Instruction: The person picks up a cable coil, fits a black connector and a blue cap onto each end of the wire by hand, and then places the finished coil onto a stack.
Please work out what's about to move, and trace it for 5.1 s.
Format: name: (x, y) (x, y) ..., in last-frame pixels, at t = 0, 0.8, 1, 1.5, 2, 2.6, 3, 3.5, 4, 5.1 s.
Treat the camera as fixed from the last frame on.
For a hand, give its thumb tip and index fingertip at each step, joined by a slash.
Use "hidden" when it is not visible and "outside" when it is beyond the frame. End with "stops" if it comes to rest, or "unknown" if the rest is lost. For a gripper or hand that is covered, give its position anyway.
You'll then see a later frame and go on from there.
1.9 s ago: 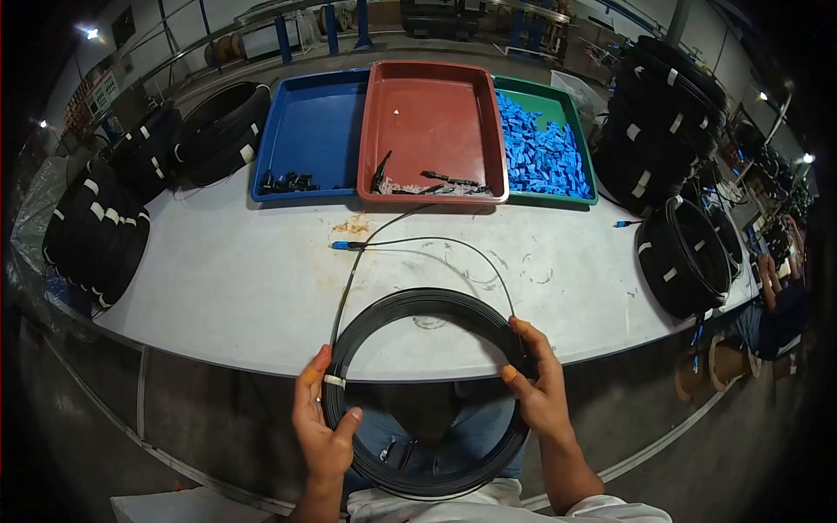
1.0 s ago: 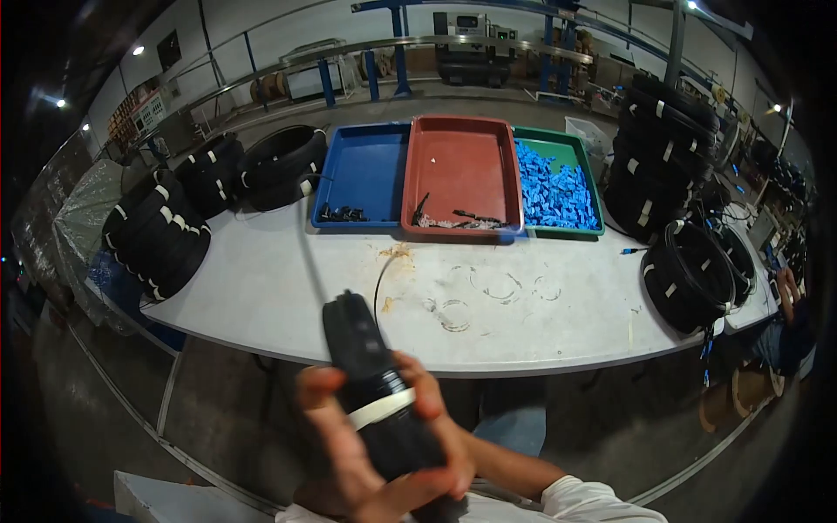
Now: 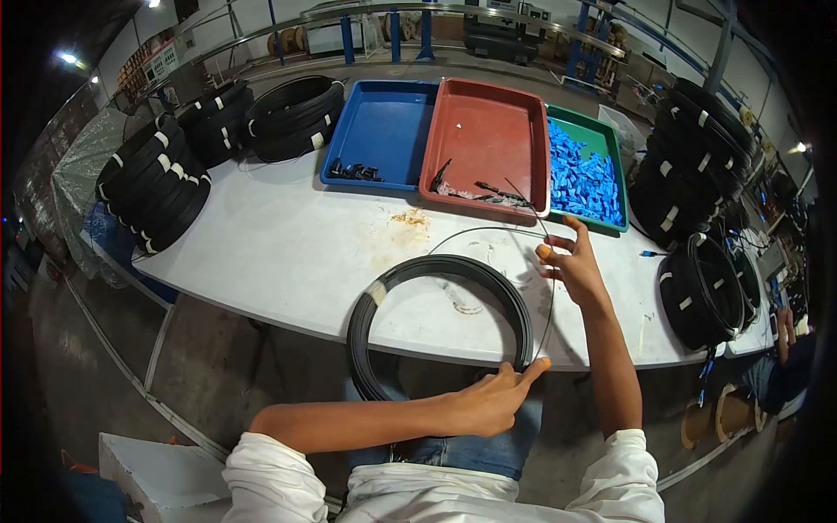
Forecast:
black cable coil: (439, 343) (438, 330) (439, 329) (428, 316) (420, 289) (421, 288) (433, 312) (437, 314) (445, 302) (438, 313)
small black connector boot: hidden hidden hidden hidden hidden (369, 167) (389, 148) (450, 194) (472, 209) (485, 219)
left hand: (503, 403)/(539, 355) (299, 206)/(368, 201) (305, 192)/(344, 193) (346, 173)/(350, 164) (361, 168)/(367, 162) (367, 176)/(374, 174) (386, 153)/(389, 140) (457, 200)/(454, 192) (472, 217)/(473, 204) (472, 219)/(471, 208)
right hand: (536, 248)/(564, 219) (524, 192)/(529, 196) (491, 204)/(492, 201) (447, 209)/(445, 204) (438, 225)/(431, 216) (449, 224)/(426, 211) (454, 220)/(448, 212) (494, 210)/(495, 203) (500, 222)/(503, 214) (494, 226)/(491, 209)

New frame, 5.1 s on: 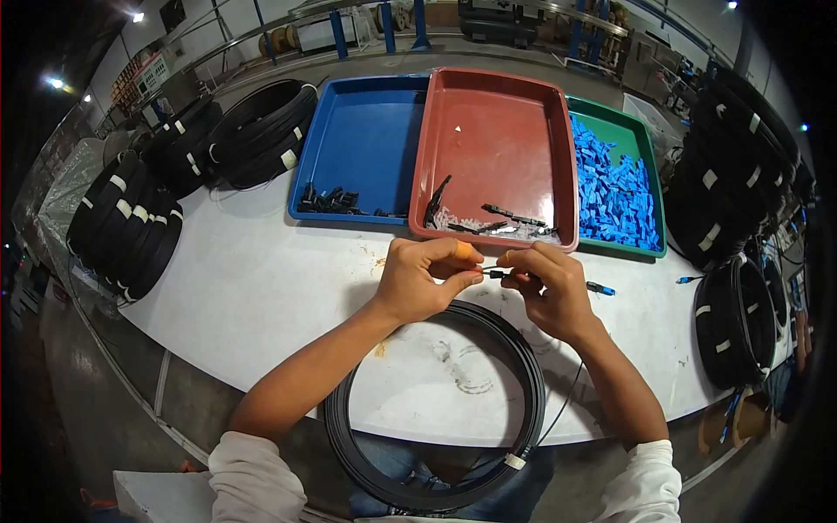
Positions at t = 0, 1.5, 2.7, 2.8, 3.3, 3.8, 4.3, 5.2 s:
black cable coil: (434, 407) (440, 390) (438, 407) stops
black connector body: hidden (500, 217) (482, 257) (480, 260) (474, 266) (481, 277) (483, 281) (491, 277)
left hand: (478, 276)/(476, 261) (484, 222)/(496, 213) (481, 276)/(491, 246) (482, 279)/(489, 252) (473, 270)/(474, 244) (471, 280)/(480, 268) (477, 283)/(486, 266) (474, 278)/(488, 264)
right hand: (508, 281)/(505, 262) (493, 300)/(482, 280) (502, 290)/(500, 281) (502, 290)/(501, 283) (508, 278)/(507, 271) (510, 282)/(506, 272) (509, 290)/(507, 282) (508, 283)/(505, 281)

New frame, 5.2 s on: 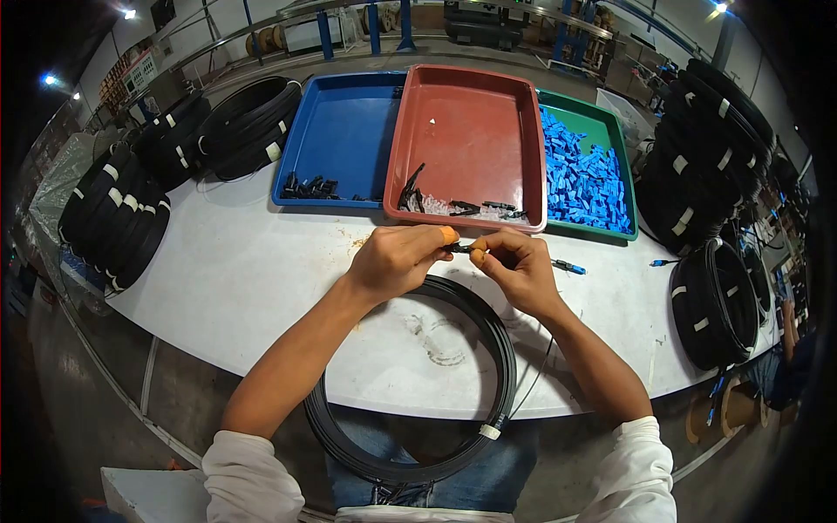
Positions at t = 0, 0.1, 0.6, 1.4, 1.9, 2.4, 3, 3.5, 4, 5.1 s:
left hand: (442, 250)/(453, 234) (444, 253)/(453, 238) (444, 255)/(454, 246) (436, 254)/(451, 252) (448, 256)/(452, 254) (456, 253)/(461, 248) (445, 250)/(467, 249) (449, 257)/(459, 255) (452, 259)/(461, 256) (466, 260)/(462, 223)
right hand: (475, 255)/(472, 254) (475, 255)/(472, 254) (475, 262)/(474, 258) (469, 266)/(468, 268) (469, 270)/(468, 266) (482, 259)/(483, 251) (488, 264)/(483, 262) (473, 268)/(472, 267) (473, 280)/(472, 267) (493, 254)/(497, 242)

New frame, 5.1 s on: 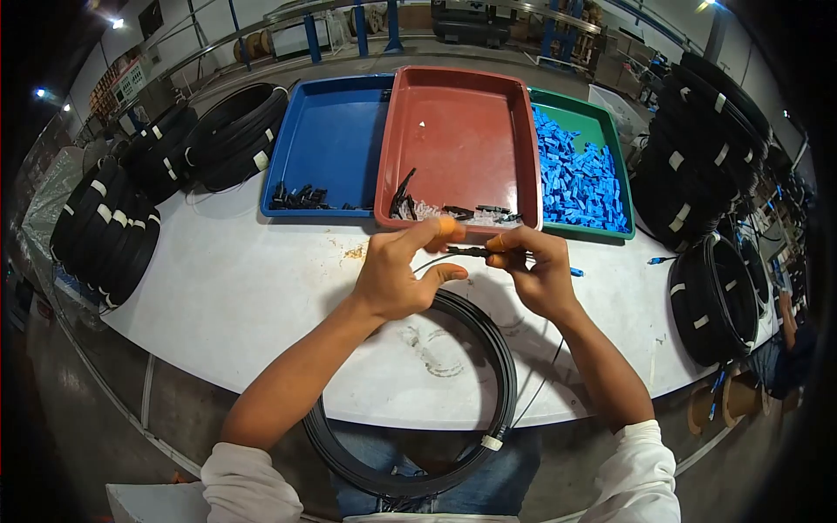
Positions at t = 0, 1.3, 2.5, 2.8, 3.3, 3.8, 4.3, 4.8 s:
black connector body: (468, 251) (469, 261) (469, 266) (465, 268) (466, 266) (484, 247) stops
small clear dust cap: hidden hidden hidden hidden hidden (465, 202) (456, 236) (462, 242)
left hand: (462, 270)/(457, 232) (455, 266)/(453, 239) (412, 203)/(429, 198) (427, 203)/(437, 203) (435, 203)/(439, 198) (454, 203)/(473, 198) (449, 229)/(448, 222) (458, 239)/(455, 231)
right hand: (490, 262)/(493, 250) (484, 272)/(478, 253) (480, 276)/(477, 257) (484, 275)/(478, 261) (484, 275)/(479, 260) (493, 259)/(494, 245) stops

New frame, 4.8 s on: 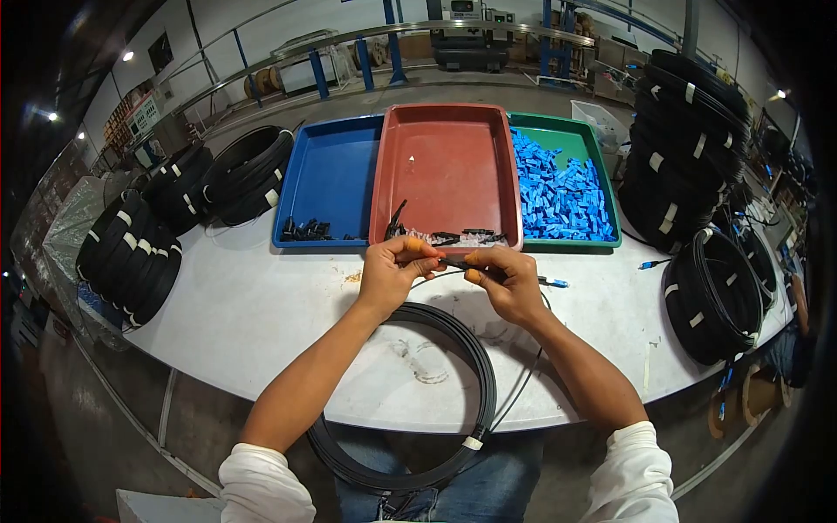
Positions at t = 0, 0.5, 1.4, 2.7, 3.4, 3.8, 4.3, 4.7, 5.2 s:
black cable coil: (400, 396) (401, 396) (400, 398) (427, 369) (401, 398) stops
black connector body: (456, 263) (458, 268) (458, 281) (446, 288) (449, 290) (447, 287) (445, 285) (437, 292) (440, 299)
blue connector cap: hidden hidden hidden hidden (484, 216) (395, 268) (405, 280) (416, 284) (422, 291)
left hand: (436, 259)/(433, 252) (437, 263)/(437, 258) (443, 283)/(447, 233) (555, 204)/(554, 196) (482, 213)/(491, 199) (399, 278)/(400, 257) (409, 287)/(399, 244) (422, 293)/(406, 246) (428, 302)/(409, 251)
right hand: (467, 274)/(468, 260) (465, 277)/(467, 264) (461, 288)/(460, 276) (457, 297)/(457, 287) (456, 302)/(457, 291) (459, 296)/(457, 284) (457, 295)/(452, 279) (465, 301)/(440, 290) (467, 318)/(442, 303)

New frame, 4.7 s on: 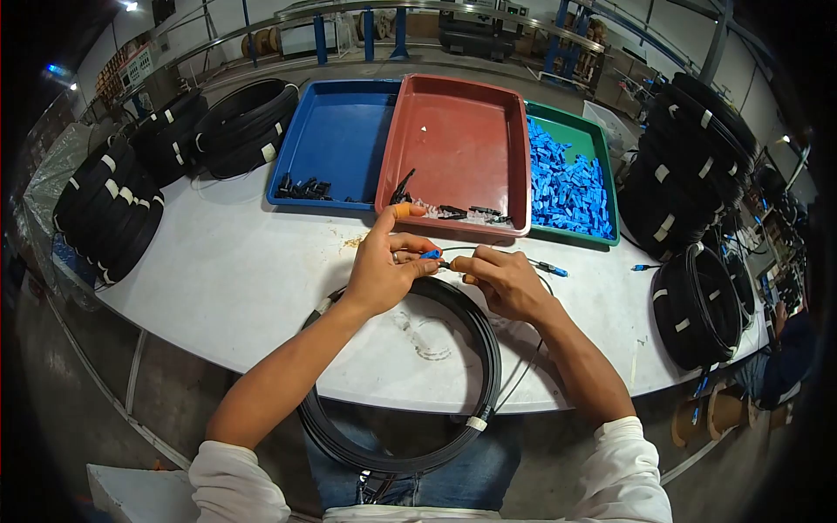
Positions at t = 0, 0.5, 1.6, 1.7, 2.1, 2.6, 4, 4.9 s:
black connector body: (449, 265) (451, 273) (457, 264) (457, 265) (457, 270) (464, 266) (464, 275) (467, 287)
blue connector cap: (430, 255) (437, 263) (429, 268) (431, 269) (433, 274) (446, 267) hidden hidden
left hand: (435, 264)/(424, 214) (443, 274)/(426, 219) (430, 275)/(427, 228) (433, 276)/(430, 227) (436, 281)/(438, 233) (449, 283)/(443, 240) (452, 271)/(450, 268) (459, 296)/(459, 283)
right hand: (475, 278)/(454, 264) (475, 296)/(454, 278) (476, 268)/(473, 255) (476, 269)/(473, 255) (478, 272)/(473, 263) (474, 270)/(472, 257) (475, 273)/(474, 269) (476, 284)/(473, 274)

